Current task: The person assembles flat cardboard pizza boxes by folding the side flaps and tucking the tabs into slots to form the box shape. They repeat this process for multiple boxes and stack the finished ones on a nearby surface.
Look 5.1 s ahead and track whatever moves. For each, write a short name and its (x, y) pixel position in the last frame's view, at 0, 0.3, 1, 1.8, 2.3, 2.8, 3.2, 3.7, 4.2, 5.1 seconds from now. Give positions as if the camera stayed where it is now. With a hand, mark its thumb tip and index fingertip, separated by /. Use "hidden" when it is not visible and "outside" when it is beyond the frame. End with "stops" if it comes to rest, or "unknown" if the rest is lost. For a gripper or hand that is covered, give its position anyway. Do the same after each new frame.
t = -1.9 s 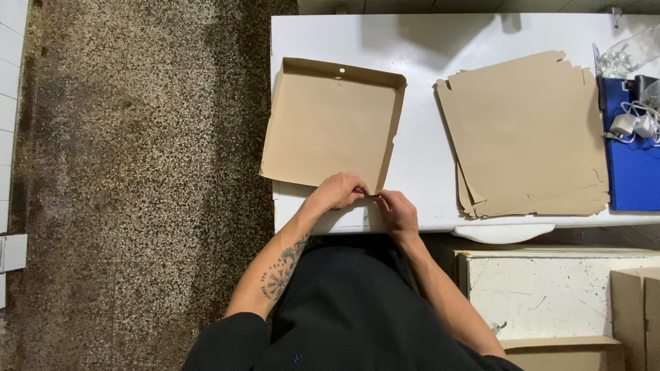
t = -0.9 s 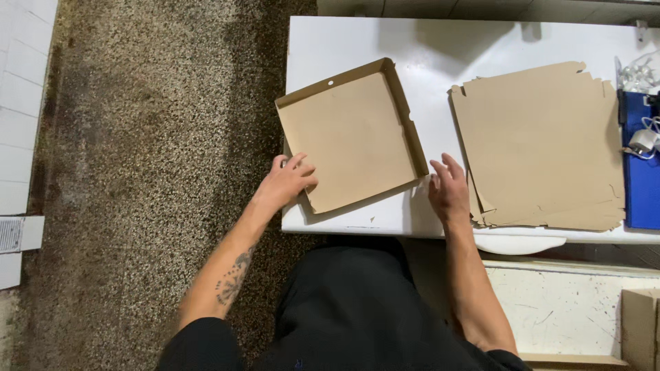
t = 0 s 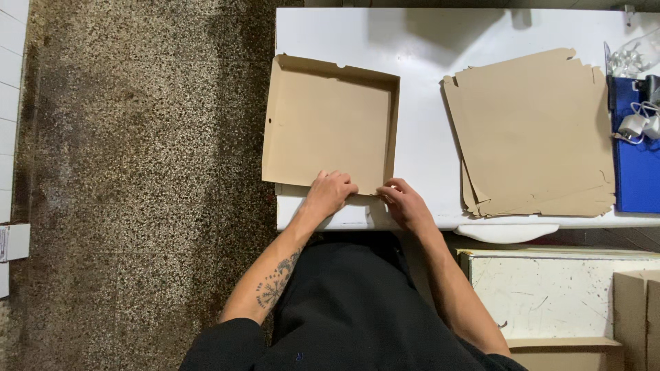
folded cardboard pizza box lid: (332, 126) (333, 125) (346, 128) (354, 133) (342, 117) (339, 122) (338, 116) (329, 115) (326, 115) (325, 120)
left hand: (343, 196)/(353, 194) (327, 194)/(335, 193) (284, 187)/(284, 189) (290, 99)/(279, 77) (279, 153)/(268, 138) (327, 209)/(333, 194) (352, 188)/(347, 188) (364, 178)/(366, 177) (365, 178)/(370, 175) (353, 188)/(358, 176)
right hand: (385, 197)/(378, 192) (385, 195)/(385, 195) (399, 193)/(401, 189) (425, 182)/(425, 172) (367, 192)/(368, 169) (397, 176)/(388, 162) (375, 204)/(371, 195) (386, 180)/(387, 179) (382, 179)/(382, 181) (385, 184)/(380, 181)

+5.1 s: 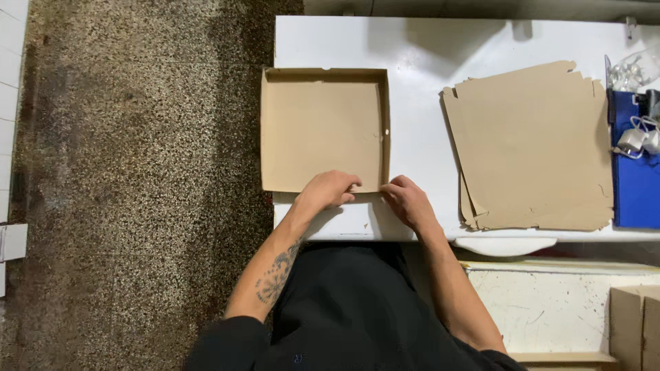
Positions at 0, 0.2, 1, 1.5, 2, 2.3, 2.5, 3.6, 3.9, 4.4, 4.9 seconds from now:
folded cardboard pizza box lid: (325, 130) (333, 139) (332, 150) (359, 165) (455, 220) (488, 301) (522, 326) outside outside outside outside
left hand: (352, 199)/(358, 186) (296, 183)/(287, 168) (272, 207)/(266, 178) (285, 218)/(281, 188) (337, 171)/(336, 168) (411, 191)/(429, 168) (483, 229)/(498, 203) outside outside outside outside
right hand: (385, 196)/(380, 192) (393, 201)/(393, 194) (395, 203)/(404, 180) (416, 213)/(422, 197) (503, 305)/(494, 298) outside outside outside outside outside outside

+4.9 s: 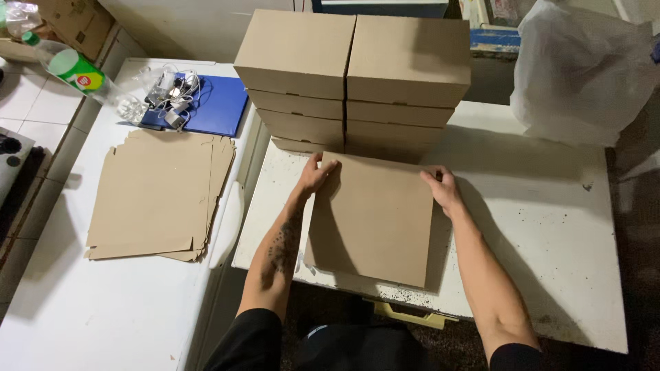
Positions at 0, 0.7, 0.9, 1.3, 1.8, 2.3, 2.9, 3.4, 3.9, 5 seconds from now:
folded cardboard pizza box lid: (371, 217) (374, 227) (373, 230) (375, 232) (376, 234) (380, 232) (379, 227) (391, 228) (387, 216) (400, 202)
left hand: (337, 162)/(327, 158) (340, 156)/(337, 164) (341, 157)/(337, 165) (343, 158)/(337, 166) (345, 160)/(335, 174) (332, 247)/(318, 218) (318, 253)/(317, 248) (333, 266)/(326, 261) (327, 253)/(324, 249) (125, 342)/(131, 338)
right hand: (420, 169)/(433, 166) (415, 170)/(416, 175) (410, 167)/(421, 173) (415, 168)/(428, 180) (420, 176)/(430, 186) (420, 260)/(440, 247) (428, 275)/(436, 265) (449, 287)/(455, 282) (439, 275)/(446, 266) (203, 307)/(202, 305)

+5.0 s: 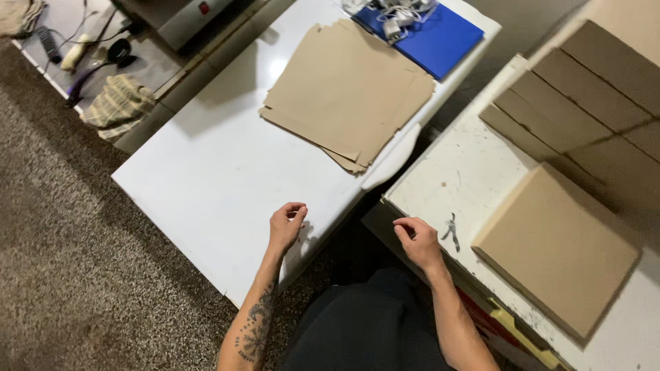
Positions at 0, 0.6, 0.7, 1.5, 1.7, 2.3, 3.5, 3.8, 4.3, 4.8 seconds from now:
flat cardboard pizza box blank: (343, 93) (343, 93) (348, 95) (290, 151) (270, 173) (236, 185) (245, 190) (250, 188) (240, 160) (237, 182)
left hand: (306, 208)/(305, 206) (327, 138)/(319, 145) (326, 130)/(316, 139) (247, 173)/(235, 168) (218, 202)/(209, 195) (175, 237)/(164, 231) (184, 240)/(190, 234) (192, 238)/(198, 233) (138, 220)/(138, 218) (164, 215)/(160, 216)
right hand: (397, 225)/(394, 222) (392, 137)/(395, 131) (400, 122)/(404, 117) (378, 102)/(378, 92) (328, 121)/(327, 108) (257, 154)/(252, 146) (274, 163)/(259, 160) (288, 160)/(268, 162) (270, 128)/(262, 120) (276, 164)/(272, 134)

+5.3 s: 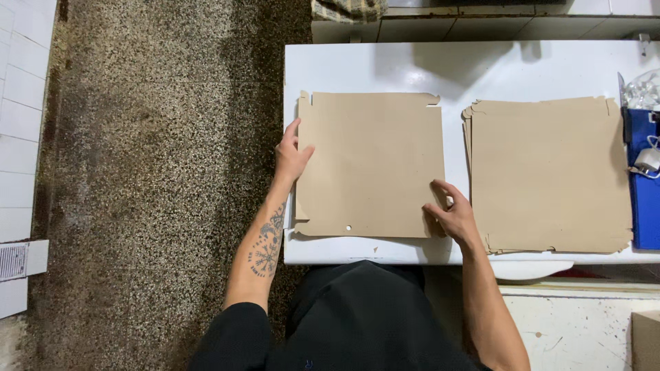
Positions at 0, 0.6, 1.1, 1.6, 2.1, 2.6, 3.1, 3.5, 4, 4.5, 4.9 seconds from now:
flat cardboard pizza box blank: (369, 165) (372, 157) (372, 164) (370, 173) (363, 188) (369, 190) (367, 160) (371, 145) (373, 137) stops
left hand: (309, 148)/(297, 119) (318, 142)/(316, 134) (332, 243)/(338, 211) (322, 235)/(323, 224) (332, 262)/(333, 248) (332, 255)/(337, 244) (325, 216)/(323, 220) (334, 195)/(326, 192) (346, 202)/(353, 199) (327, 193)/(325, 182) (355, 208)/(357, 193)
right hand: (424, 208)/(435, 180) (415, 233)/(407, 207) (404, 242)/(400, 216) (384, 253)/(387, 220) (388, 259)/(383, 246) (390, 257)/(383, 248) (395, 224)/(385, 218) (403, 196)/(409, 200) (375, 211)/(363, 196) (383, 212)/(393, 194) (360, 220)/(364, 194)

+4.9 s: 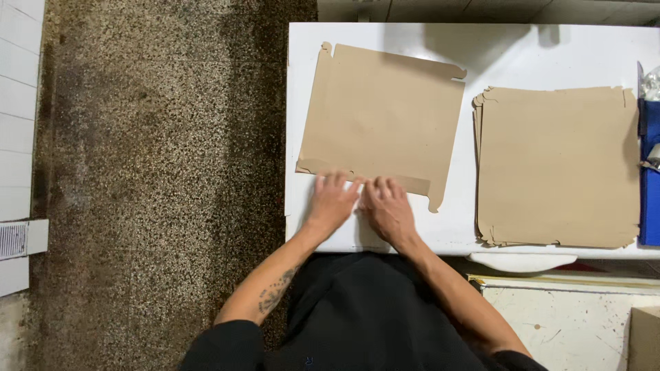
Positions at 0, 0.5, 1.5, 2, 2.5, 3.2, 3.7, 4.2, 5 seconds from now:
flat cardboard pizza box blank: (381, 122) (384, 122) (384, 125) (383, 127) (383, 125) (386, 124) (385, 124) (385, 125) (463, 63)
left hand: (359, 197)/(361, 182) (324, 180)/(323, 169) (305, 187)/(305, 187) (305, 187)/(308, 185) (307, 184)/(309, 182) (318, 186)/(318, 173) (324, 191)/(321, 190) (314, 182)/(311, 175) (295, 144)/(292, 138)
right hand: (363, 209)/(368, 183) (388, 203)/(397, 187) (392, 205)/(385, 198) (395, 204)/(387, 199) (398, 205)/(405, 187) (399, 207)/(400, 192) (398, 207)/(400, 191) (414, 199)/(404, 193) (509, 178)/(515, 181)

